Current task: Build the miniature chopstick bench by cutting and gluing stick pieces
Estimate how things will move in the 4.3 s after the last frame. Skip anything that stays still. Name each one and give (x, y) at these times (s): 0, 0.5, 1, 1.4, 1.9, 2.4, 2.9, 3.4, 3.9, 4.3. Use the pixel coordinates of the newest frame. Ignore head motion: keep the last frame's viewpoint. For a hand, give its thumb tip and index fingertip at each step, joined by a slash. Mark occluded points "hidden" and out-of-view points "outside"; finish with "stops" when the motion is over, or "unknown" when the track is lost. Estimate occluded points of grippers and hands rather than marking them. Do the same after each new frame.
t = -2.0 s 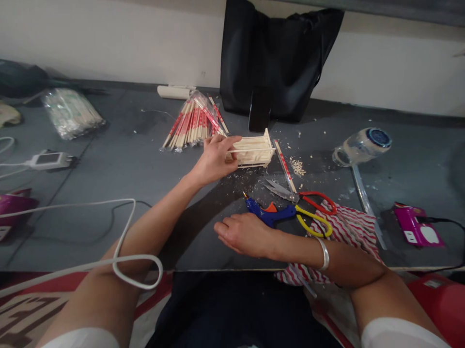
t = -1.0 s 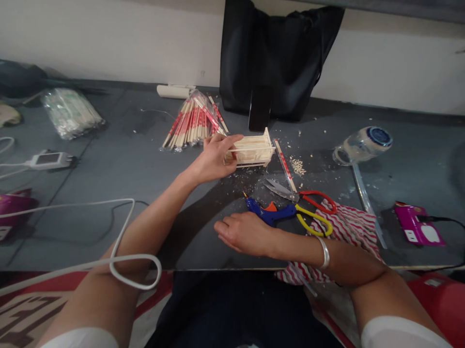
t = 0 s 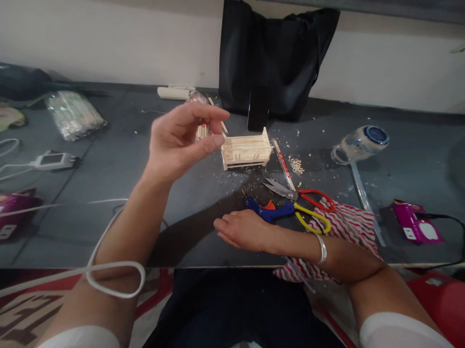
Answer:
left hand: (229, 142)/(230, 116) (230, 164)/(237, 162) (229, 164)/(230, 156) (232, 161)/(233, 156) (231, 160)/(234, 156) (232, 161)/(234, 157) (234, 159)/(234, 155) (233, 160)/(236, 158) stops

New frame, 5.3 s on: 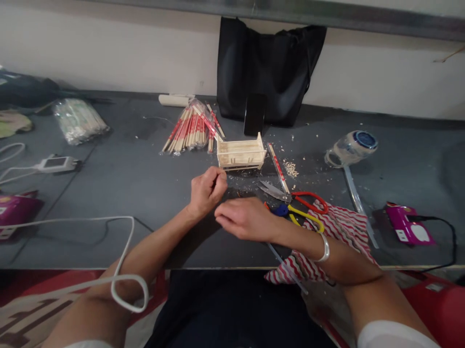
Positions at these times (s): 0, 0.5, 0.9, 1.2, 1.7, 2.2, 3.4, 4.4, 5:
miniature wooden chopstick bench: (241, 154) (241, 154) (241, 154) (241, 154) (241, 155) (242, 151) (294, 120) (265, 149) (256, 139)
left hand: (221, 174)/(223, 182) (232, 183)/(231, 190) (229, 184)/(227, 190) (207, 167)/(212, 147) (218, 167)/(227, 157) (225, 167)/(227, 165) (272, 162)/(276, 146) (264, 140)/(273, 145) (257, 133)/(259, 133)
right hand: (216, 219)/(219, 221) (246, 175)/(246, 179) (247, 178)/(243, 179) (253, 176)/(246, 176) (247, 178)/(242, 180) (248, 175)/(242, 178) (321, 112)/(307, 127) (287, 128)/(279, 141) (286, 142)/(282, 133)

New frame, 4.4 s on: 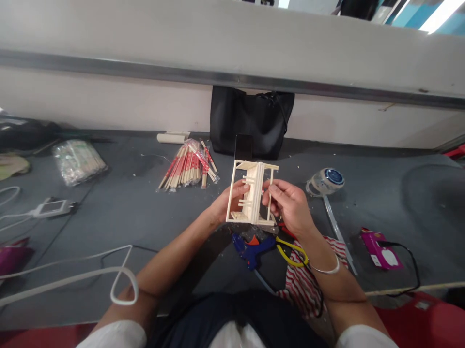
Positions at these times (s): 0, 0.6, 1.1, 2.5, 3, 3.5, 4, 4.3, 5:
miniature wooden chopstick bench: (252, 193) (244, 184) (241, 183) (239, 181) (238, 179) (243, 184) (246, 185) (245, 184) (243, 182)
left hand: (250, 186)/(259, 186) (244, 182)/(247, 178) (242, 179)/(241, 171) (239, 177)/(239, 164) (239, 174)/(238, 173) (244, 180)/(245, 173) (246, 182)/(248, 176) (245, 181)/(248, 174) (243, 178)/(246, 173)
right hand: (267, 185)/(263, 189) (268, 192)/(264, 184) (258, 198)/(252, 199) (270, 200)/(268, 211) (264, 201)/(255, 193) (260, 197)/(255, 202) (272, 190)/(273, 202) (268, 198)/(261, 195) (266, 200)/(255, 195)

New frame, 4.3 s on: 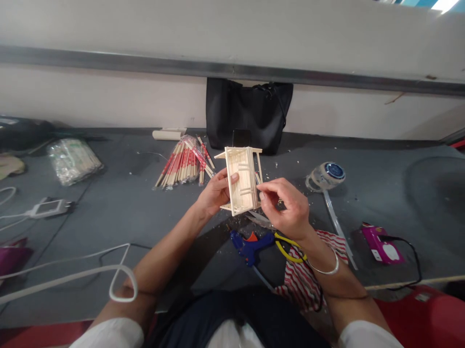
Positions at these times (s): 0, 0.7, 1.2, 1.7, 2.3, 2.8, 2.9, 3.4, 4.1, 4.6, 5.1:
miniature wooden chopstick bench: (241, 180) (239, 178) (241, 180) (246, 191) (246, 186) (246, 186) (246, 187) (247, 187) (248, 189) (248, 193) (250, 193)
left hand: (241, 177)/(244, 170) (239, 174)/(242, 169) (241, 176)/(244, 170) (248, 186)/(247, 176) (250, 183)/(241, 170) (251, 185)/(242, 171) (251, 185)/(242, 171) (251, 184)/(242, 173) (252, 184)/(240, 175) (251, 188)/(243, 177) (250, 188)/(248, 179)
right hand: (264, 194)/(257, 192) (262, 196)/(250, 192) (263, 197)/(249, 191) (265, 187)/(258, 183) (265, 186)/(263, 189) (269, 188)/(266, 193) (270, 188)/(267, 193) (270, 190)/(267, 194) (271, 189)/(268, 195) (268, 191)/(269, 195) (276, 188)/(277, 199)

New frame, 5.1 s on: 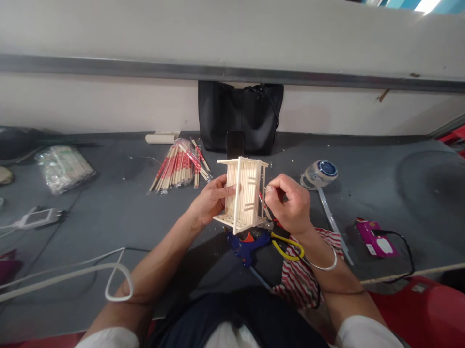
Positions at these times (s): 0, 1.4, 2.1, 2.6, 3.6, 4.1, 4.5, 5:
miniature wooden chopstick bench: (243, 194) (241, 201) (235, 204) (241, 186) (234, 172) (235, 163) (248, 169) (256, 184)
left hand: (243, 189)/(242, 180) (242, 194)/(245, 182) (237, 198)/(243, 186) (237, 182)/(229, 173) (231, 173)/(221, 168) (231, 177)/(221, 171) (255, 204)/(259, 201) (220, 169)/(223, 173)
right hand: (268, 188)/(270, 199) (265, 193)/(266, 197) (270, 179)/(266, 184) (262, 184)/(262, 185) (276, 174)/(274, 170) (250, 181)/(254, 168) (273, 172)/(268, 167) (288, 171)/(277, 164)

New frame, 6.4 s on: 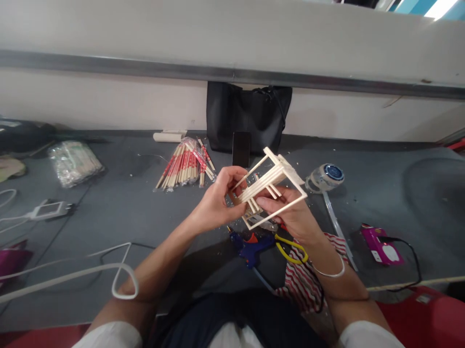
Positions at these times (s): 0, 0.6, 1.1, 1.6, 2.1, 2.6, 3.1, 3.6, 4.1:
miniature wooden chopstick bench: (267, 187) (269, 188) (269, 188) (269, 188) (270, 188) (269, 186) (270, 189) (271, 192) (273, 195)
left hand: (247, 206)/(246, 179) (246, 203)/(250, 182) (247, 205)/(251, 182) (250, 204)/(252, 182) (252, 205)/(250, 182) (254, 203)/(247, 177) (257, 209)/(252, 177) (256, 211)/(259, 184) (256, 215)/(261, 186)

